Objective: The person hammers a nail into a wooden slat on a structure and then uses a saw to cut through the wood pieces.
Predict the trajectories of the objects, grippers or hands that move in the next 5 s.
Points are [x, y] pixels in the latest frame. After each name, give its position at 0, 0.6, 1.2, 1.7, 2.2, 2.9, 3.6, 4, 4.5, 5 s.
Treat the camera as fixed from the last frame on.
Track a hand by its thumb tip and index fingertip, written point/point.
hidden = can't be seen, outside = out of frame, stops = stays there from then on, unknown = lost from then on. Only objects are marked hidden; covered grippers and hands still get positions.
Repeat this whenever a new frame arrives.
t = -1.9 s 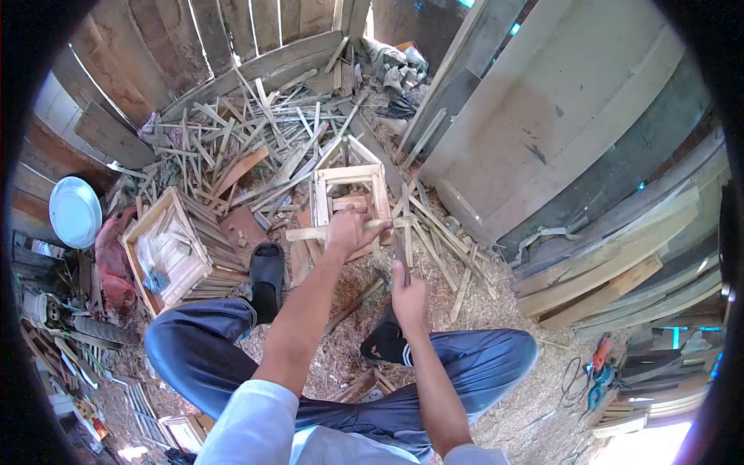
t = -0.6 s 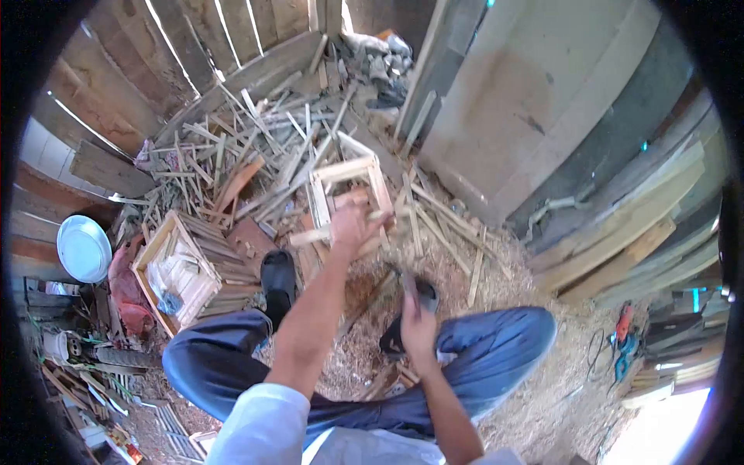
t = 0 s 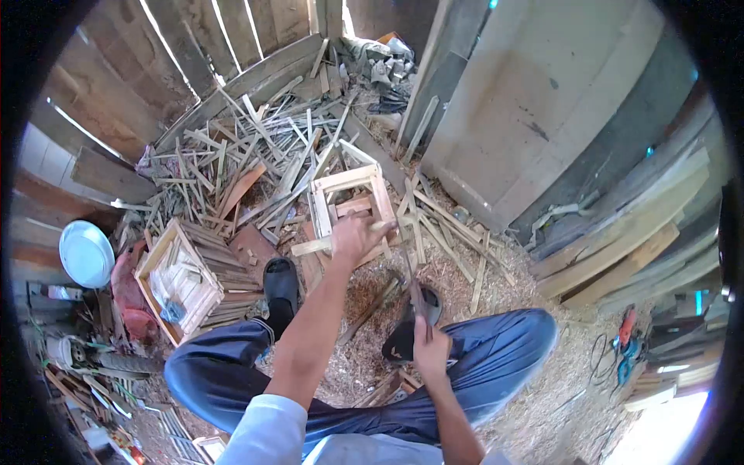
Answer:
hand saw: [414, 285] [413, 268] [408, 241] [417, 269] [409, 236] [375, 262] [373, 255] [382, 269] [392, 301] [387, 280]
small wooden frame with cross slat: [352, 205] [359, 201] [358, 201] [365, 204] [365, 196] [329, 226] [328, 222] [329, 222] stops
left hand: [394, 222]/[372, 219] [398, 217]/[373, 211] [399, 226]/[379, 218] [403, 228]/[384, 218] [386, 214]/[376, 212] [347, 251]/[342, 235] [347, 233]/[335, 233] [347, 237]/[339, 242] [350, 225]/[337, 235] [358, 234]/[348, 243]
right hand: [420, 311]/[418, 323] [414, 288]/[411, 301] [411, 277]/[412, 275] [422, 292]/[416, 306] [408, 257]/[406, 277] [375, 285]/[376, 294] [377, 276]/[378, 295] [387, 295]/[390, 312] [399, 327]/[398, 342] [392, 304]/[393, 319]

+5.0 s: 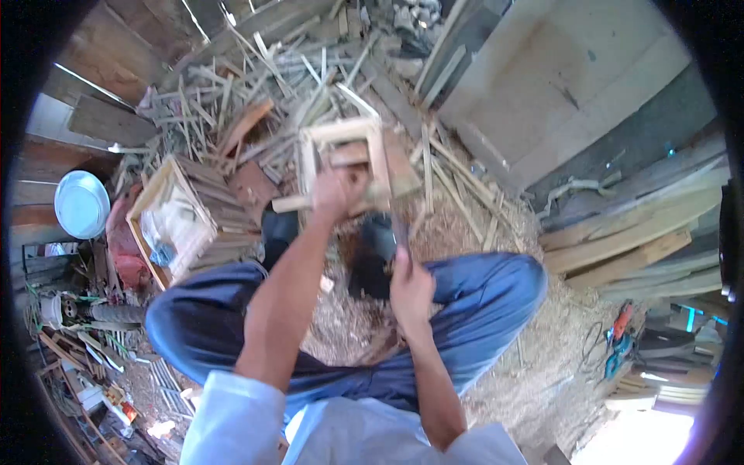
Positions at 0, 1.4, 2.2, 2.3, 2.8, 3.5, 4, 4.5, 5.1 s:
hand saw: [399, 223] [398, 195] [397, 223] [400, 239] [396, 214] [403, 251] [392, 213] stops
left hand: [370, 173]/[356, 182] [362, 163]/[345, 172] [362, 162]/[346, 171] [361, 159]/[343, 169] [361, 167]/[346, 175] [362, 160]/[349, 168] [367, 163]/[352, 170] [365, 163]/[351, 169] [360, 158]/[350, 165]
right hand: [403, 250]/[401, 269] [400, 226]/[398, 250] [390, 250]/[393, 266] [398, 268]/[398, 276] [393, 239]/[395, 250] [402, 274]/[399, 280] [385, 240]/[386, 257] [387, 238]/[389, 261] [382, 233]/[386, 254]

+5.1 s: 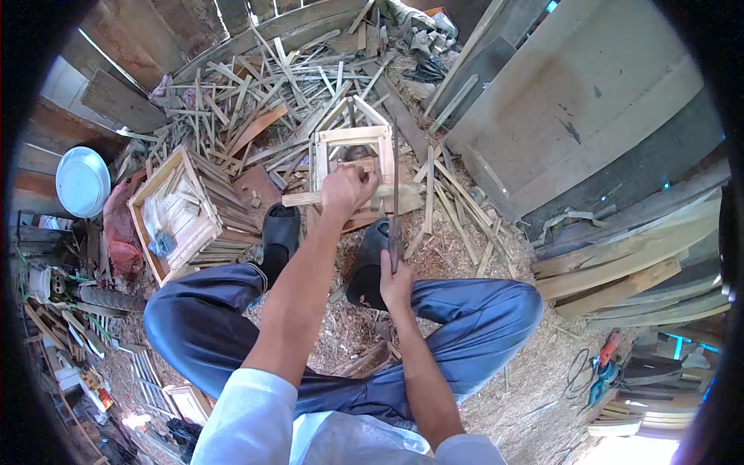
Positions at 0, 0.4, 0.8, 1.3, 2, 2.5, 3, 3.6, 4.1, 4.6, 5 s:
hand saw: [394, 226] [406, 247] [405, 245] [399, 218] [404, 235] [401, 232] [400, 239] [403, 231] [449, 192] [407, 188] [439, 174]
left hand: [370, 174]/[359, 180] [388, 192]/[374, 180] [387, 198]/[371, 181] [386, 195]/[368, 182] [383, 185]/[366, 172] [390, 200]/[372, 183] [386, 196]/[372, 178] [381, 180]/[365, 166] [385, 193]/[371, 178] stops
right hand: [385, 248]/[386, 269] [406, 274]/[402, 292] [404, 272]/[401, 282] [398, 256]/[398, 268] [405, 268]/[405, 289] [400, 260]/[397, 277] [402, 270]/[396, 285] [403, 264]/[401, 278] [452, 233]/[442, 260] [412, 210]/[414, 230] [446, 195]/[427, 219]

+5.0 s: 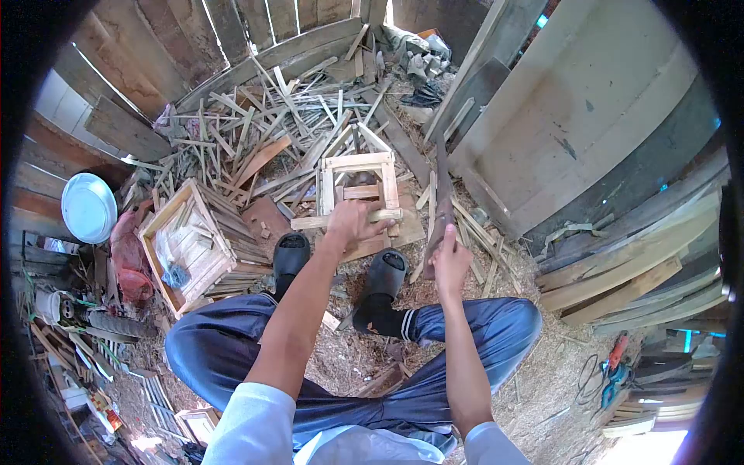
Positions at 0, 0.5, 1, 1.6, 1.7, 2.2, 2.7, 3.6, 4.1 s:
hand saw: [443, 203] [435, 187] [425, 181] [449, 201] [448, 215] [415, 247] [400, 230] [408, 255] [408, 250]
right hand: [450, 223]/[433, 247] [420, 194]/[425, 208] [407, 210]/[424, 210] [435, 214]/[446, 230] [435, 230]/[435, 251] [423, 279]/[410, 303] [405, 254]/[402, 281] [413, 283]/[408, 309] [412, 277]/[403, 303]

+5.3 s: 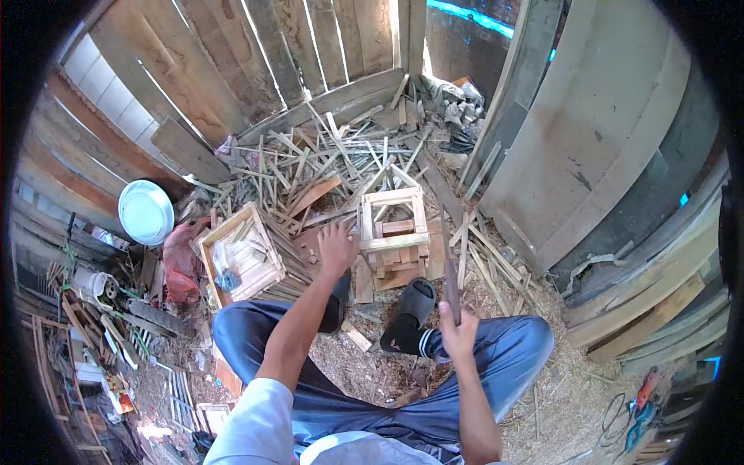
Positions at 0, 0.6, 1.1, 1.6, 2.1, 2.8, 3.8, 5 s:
hand saw: [449, 267] [387, 294] [389, 306] [384, 300] [382, 312] [374, 319] [368, 318] [377, 308]
small wooden frame with cross slat: [393, 219] [394, 228] [383, 236] [379, 240] [383, 248] [385, 247] [374, 248] [382, 247]
left hand: [360, 229]/[350, 228] [370, 260]/[371, 256] [360, 269]/[363, 271] [359, 274]/[358, 282] [358, 282]/[356, 283] [361, 280]/[359, 283] [345, 279]/[345, 281] [361, 279]/[357, 282]
right hand: [443, 301]/[446, 322] [394, 330]/[403, 348] [390, 336]/[398, 353] [401, 328]/[399, 346] [397, 338]/[400, 357] [381, 346]/[391, 361] [374, 344]/[383, 357] [386, 340]/[392, 358]

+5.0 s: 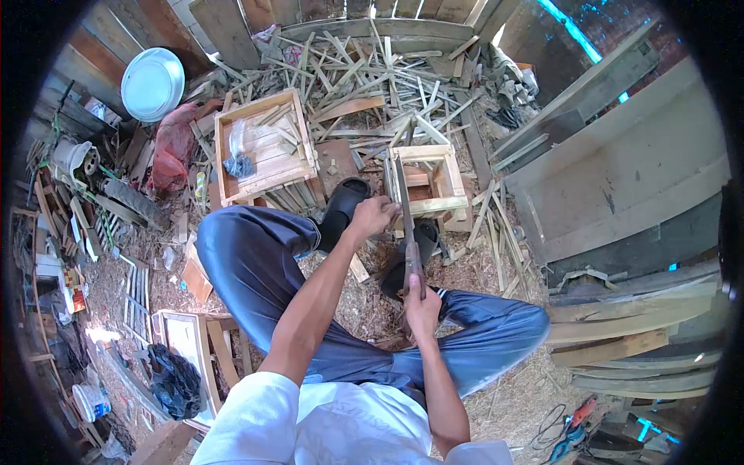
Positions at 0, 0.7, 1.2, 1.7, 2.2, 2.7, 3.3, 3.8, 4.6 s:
hand saw: [410, 239] [411, 239] [411, 239] [414, 223] [417, 226] [421, 246] [423, 254] [424, 253] [429, 258]
left hand: [398, 204]/[388, 206] [391, 186]/[386, 196] [391, 183]/[384, 196] [391, 186]/[385, 191] [390, 186]/[385, 192] [388, 193]/[379, 195] [389, 217]/[380, 213] [392, 200]/[380, 213] [396, 196]/[384, 207]
right hand: [413, 275]/[409, 296] [415, 273]/[411, 291] [416, 271]/[410, 292] [420, 250]/[421, 270] [431, 255]/[423, 279] [433, 278]/[422, 299] [441, 276]/[432, 303] [438, 281]/[429, 305] [430, 297]/[425, 313]

